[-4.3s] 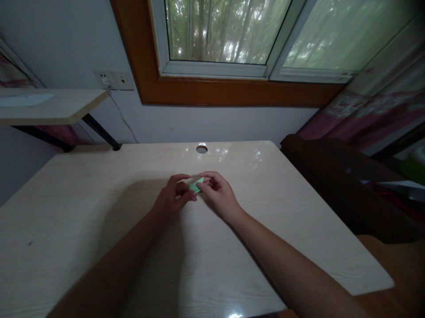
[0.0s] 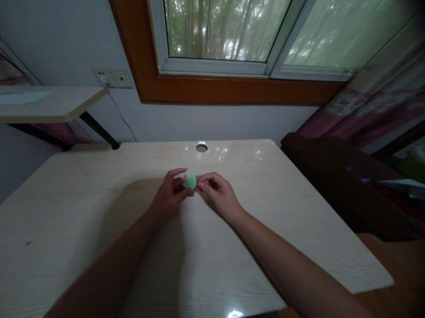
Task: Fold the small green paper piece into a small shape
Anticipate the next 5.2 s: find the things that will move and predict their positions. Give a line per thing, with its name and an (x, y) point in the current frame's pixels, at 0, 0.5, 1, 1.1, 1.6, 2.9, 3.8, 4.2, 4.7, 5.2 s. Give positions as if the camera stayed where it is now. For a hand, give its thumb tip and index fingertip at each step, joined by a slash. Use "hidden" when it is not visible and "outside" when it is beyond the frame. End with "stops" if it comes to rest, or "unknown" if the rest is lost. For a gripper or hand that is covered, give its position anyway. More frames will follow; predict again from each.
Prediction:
small green folded paper: (191, 181) (192, 183) (192, 183) (192, 183) (192, 183) (193, 182) (196, 180) (197, 185) (194, 190) (194, 191)
left hand: (194, 191)/(186, 172) (194, 193)/(190, 176) (195, 194)/(190, 177) (195, 193)/(189, 176) (195, 193)/(190, 176) (195, 191)/(191, 196) (194, 190)/(191, 191) (192, 191)/(188, 194) (190, 187)/(187, 192) (191, 187)/(191, 194)
right hand: (199, 185)/(200, 183) (197, 188)/(200, 186) (196, 188)/(200, 188) (196, 188)/(200, 187) (197, 189)/(203, 186) (196, 189)/(202, 180) (199, 186)/(205, 170) (197, 187)/(196, 183) (196, 188)/(196, 188) (197, 188)/(193, 186)

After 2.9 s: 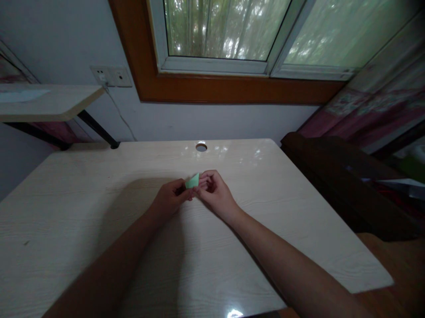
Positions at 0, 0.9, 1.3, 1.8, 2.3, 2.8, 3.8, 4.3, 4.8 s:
small green folded paper: (193, 181) (195, 180) (197, 184) (194, 190) (193, 190) stops
left hand: (194, 191)/(191, 196) (193, 190)/(190, 190) (192, 191)/(188, 194) (190, 187)/(187, 192) (190, 187)/(191, 194) (186, 185)/(188, 194) (191, 185)/(191, 194) stops
right hand: (195, 189)/(202, 180) (198, 186)/(205, 170) (196, 187)/(195, 183) (196, 188)/(195, 187) (197, 187)/(193, 185) (197, 192)/(189, 188) (195, 190)/(193, 191) stops

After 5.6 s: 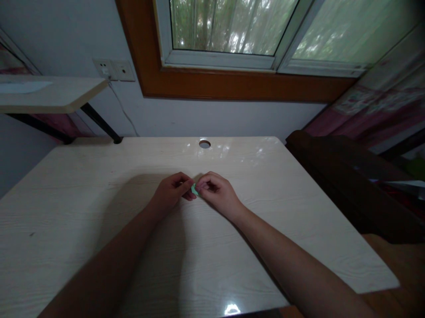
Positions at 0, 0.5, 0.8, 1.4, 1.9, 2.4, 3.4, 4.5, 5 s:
small green folded paper: (194, 189) (195, 188) (196, 189) (199, 181) stops
right hand: (198, 188)/(198, 189) (199, 187)/(198, 187) (199, 186)/(200, 183) (198, 187)/(201, 176) (199, 184)/(201, 180) (201, 183)/(201, 185) stops

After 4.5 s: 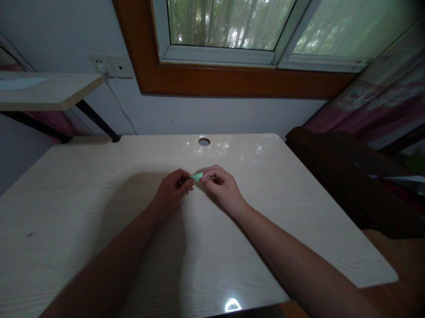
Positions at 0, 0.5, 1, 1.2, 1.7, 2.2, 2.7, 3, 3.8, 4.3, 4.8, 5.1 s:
left hand: (193, 182)/(191, 184) (193, 181)/(196, 187) (195, 181)/(196, 187) (195, 180)/(196, 187) (195, 181)/(197, 188) (194, 178)/(197, 188) (195, 178)/(196, 187) (194, 179)/(196, 188) (194, 179)/(195, 187) (197, 182)/(197, 191) stops

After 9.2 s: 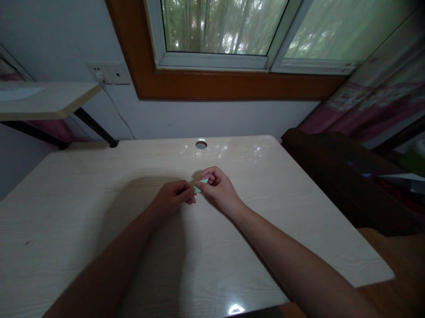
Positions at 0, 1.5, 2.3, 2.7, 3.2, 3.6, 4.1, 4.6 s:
small green folded paper: (200, 185) (198, 179) (198, 179) (199, 184) (195, 177) stops
right hand: (197, 184)/(203, 177) (197, 184)/(199, 172) (197, 183)/(199, 173) (196, 185)/(200, 175) (197, 182)/(201, 170) (199, 180)/(204, 168) (199, 181)/(203, 172) (198, 180)/(203, 174)

